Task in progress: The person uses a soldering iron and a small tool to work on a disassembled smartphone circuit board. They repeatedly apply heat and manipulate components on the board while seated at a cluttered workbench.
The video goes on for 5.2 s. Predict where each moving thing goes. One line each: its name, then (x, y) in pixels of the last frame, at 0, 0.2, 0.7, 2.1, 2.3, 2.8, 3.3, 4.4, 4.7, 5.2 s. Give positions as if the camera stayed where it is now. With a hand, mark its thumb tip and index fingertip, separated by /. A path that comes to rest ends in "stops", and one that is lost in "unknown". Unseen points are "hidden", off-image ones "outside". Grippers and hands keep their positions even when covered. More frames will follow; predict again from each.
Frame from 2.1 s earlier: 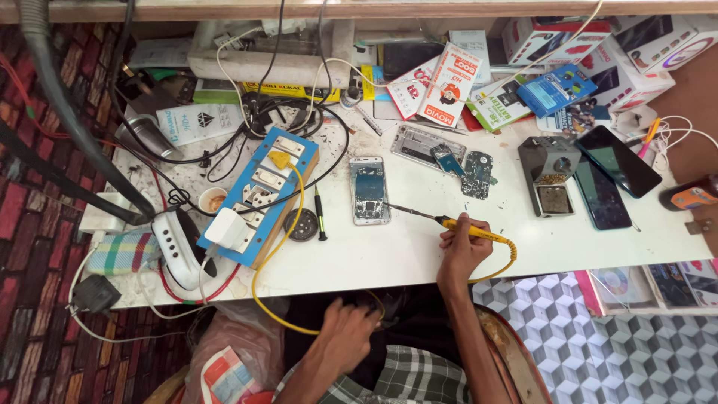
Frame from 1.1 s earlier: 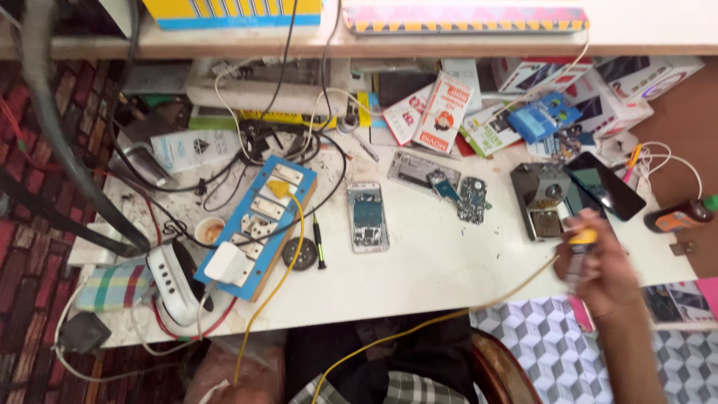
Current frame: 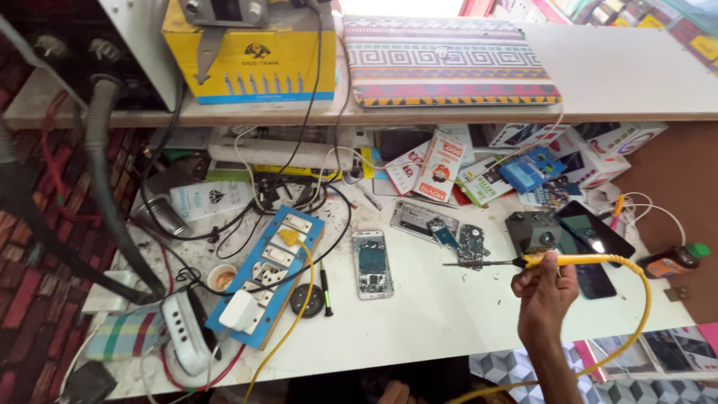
yellow soldering iron: (532, 260) (506, 263) (481, 273) (475, 293) stops
green and black screwdriver: (325, 290) (325, 290) (325, 290) (325, 290) (325, 290) (342, 278) (371, 282) stops
left hand: (423, 396)/(423, 391) outside/(431, 403) (394, 312)/(360, 281) (346, 317)/(330, 326) (341, 317)/(334, 327) (351, 277)/(341, 270) (368, 274)/(364, 263) (377, 281)/(364, 261) stops
right hand: (553, 253)/(544, 260) (519, 256)/(516, 264) (494, 264)/(480, 269) (491, 283)/(482, 291) (491, 283)/(481, 291) (489, 283)/(481, 293) (486, 285)/(477, 294) (485, 278)/(476, 289) stops

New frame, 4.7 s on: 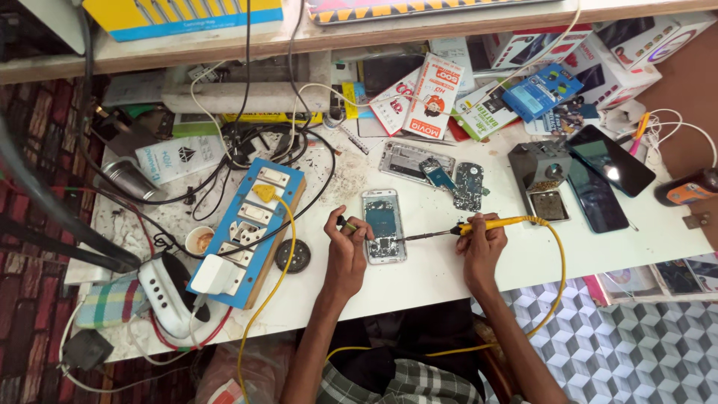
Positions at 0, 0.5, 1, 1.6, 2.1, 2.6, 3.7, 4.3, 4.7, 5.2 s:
left hand: (361, 228)/(346, 207) (359, 228)/(347, 210) (357, 229)/(343, 210) (355, 228)/(343, 210) (349, 213)/(338, 199) (365, 220)/(349, 204) stops
right hand: (480, 213)/(471, 224) (482, 215)/(473, 223) (490, 215)/(482, 222) (481, 224)/(478, 235) (484, 223)/(480, 234) (475, 219)/(472, 232) (472, 230)/(472, 239) (482, 229)/(480, 238) stops

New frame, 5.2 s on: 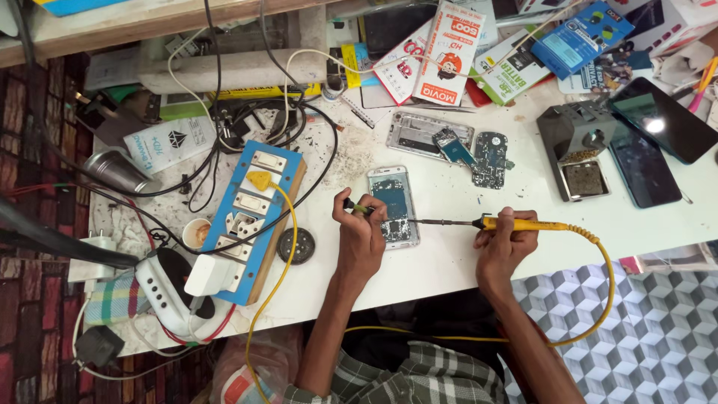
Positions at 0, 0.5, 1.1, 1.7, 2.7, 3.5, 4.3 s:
yellow soldering iron: (489, 223) (481, 220) (480, 215) (477, 216) (504, 217) (490, 223) (480, 222)
right hand: (509, 210)/(505, 221) (498, 208)/(491, 218) (494, 201)/(487, 211) (478, 216)/(478, 215) (516, 208)/(509, 214) (501, 214)/(506, 216) (492, 211)/(494, 214)

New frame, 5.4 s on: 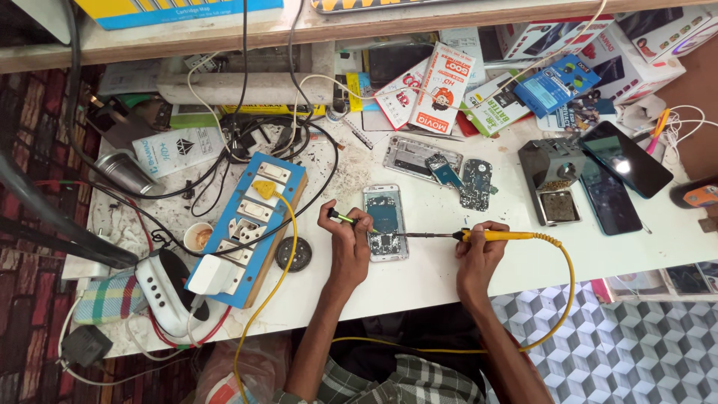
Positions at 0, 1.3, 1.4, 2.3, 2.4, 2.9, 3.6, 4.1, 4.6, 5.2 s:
yellow soldering iron: (469, 236) (462, 252) (464, 250) (471, 242) (471, 242) (471, 242) (462, 246) (465, 245) (469, 240) (478, 235)
green and black screwdriver: (347, 219) (347, 219) (348, 218) (346, 218) (348, 219) (348, 216) (345, 219) (348, 217) (345, 217) (347, 175)
left hand: (364, 216)/(343, 202) (364, 216)/(342, 203) (364, 216)/(342, 203) (363, 217)/(343, 205) (364, 217)/(344, 203) (365, 216)/(344, 204) (361, 213)/(345, 205) (361, 213)/(344, 202) (361, 212)/(343, 201) (362, 179)/(344, 162)
right hand: (479, 225)/(480, 228) (471, 247)/(481, 247) (475, 244)/(483, 245) (482, 236)/(488, 236) (483, 235)/(489, 236) (483, 236)/(489, 238) (467, 241)/(479, 243) (468, 239)/(479, 241) (482, 236)/(482, 236) (494, 230)/(489, 233)

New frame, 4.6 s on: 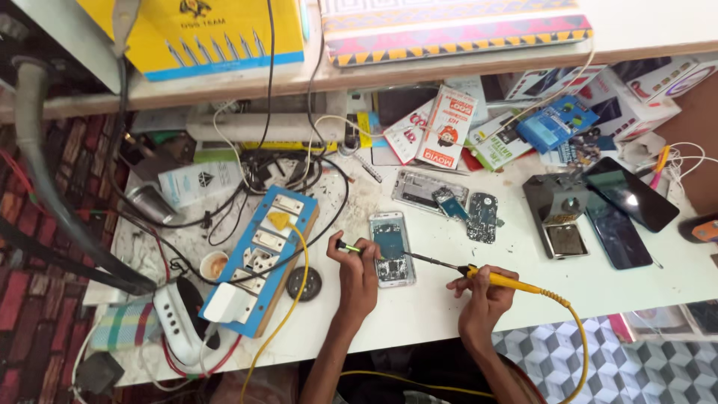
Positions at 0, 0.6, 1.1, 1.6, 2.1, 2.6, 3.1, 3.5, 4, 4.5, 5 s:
yellow soldering iron: (473, 273) (482, 268) (486, 270) (489, 268) (499, 271) (506, 274) (479, 275) (480, 274) (484, 267) stops
green and black screwdriver: (353, 249) (356, 210) (368, 206) (365, 230) (382, 291) (391, 267) (361, 252) (360, 260) stops
opened white smartphone with exposed circuit board: (392, 249) (392, 249) (399, 254) (392, 270) (381, 272) (381, 271) (384, 266) (388, 271) (391, 265) (393, 272) (394, 271)
left hand: (369, 245)/(352, 234) (370, 213)/(354, 197) (376, 210)/(366, 193) (374, 243)/(359, 216) (386, 310)/(394, 254) (409, 285)/(372, 246) (382, 271)/(348, 256) (384, 276)/(341, 254) (377, 283)/(355, 261) (368, 288)/(359, 244) (370, 284)/(366, 248)
right hand: (485, 269)/(486, 269) (497, 263)/(493, 266) (499, 264)/(493, 267) (504, 262)/(499, 264) (516, 264)/(510, 267) (523, 267)/(524, 270) (493, 268)/(494, 272) (494, 264)/(494, 269) (499, 256)/(497, 259) (499, 263)/(495, 266) (504, 261)/(498, 265)

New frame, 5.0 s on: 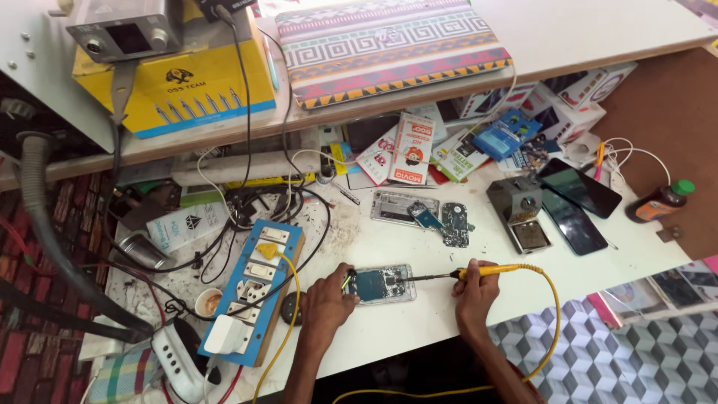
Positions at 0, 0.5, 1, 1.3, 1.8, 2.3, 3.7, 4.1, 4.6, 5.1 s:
green and black screwdriver: (348, 281) (350, 270) (355, 257) (354, 257) (350, 262) stops
left hand: (358, 300)/(351, 267) (360, 272)/(350, 266) (357, 253)/(362, 247) (361, 255)/(364, 247) (357, 257)/(353, 242) (357, 262)/(334, 240) (362, 261)/(342, 246) stops

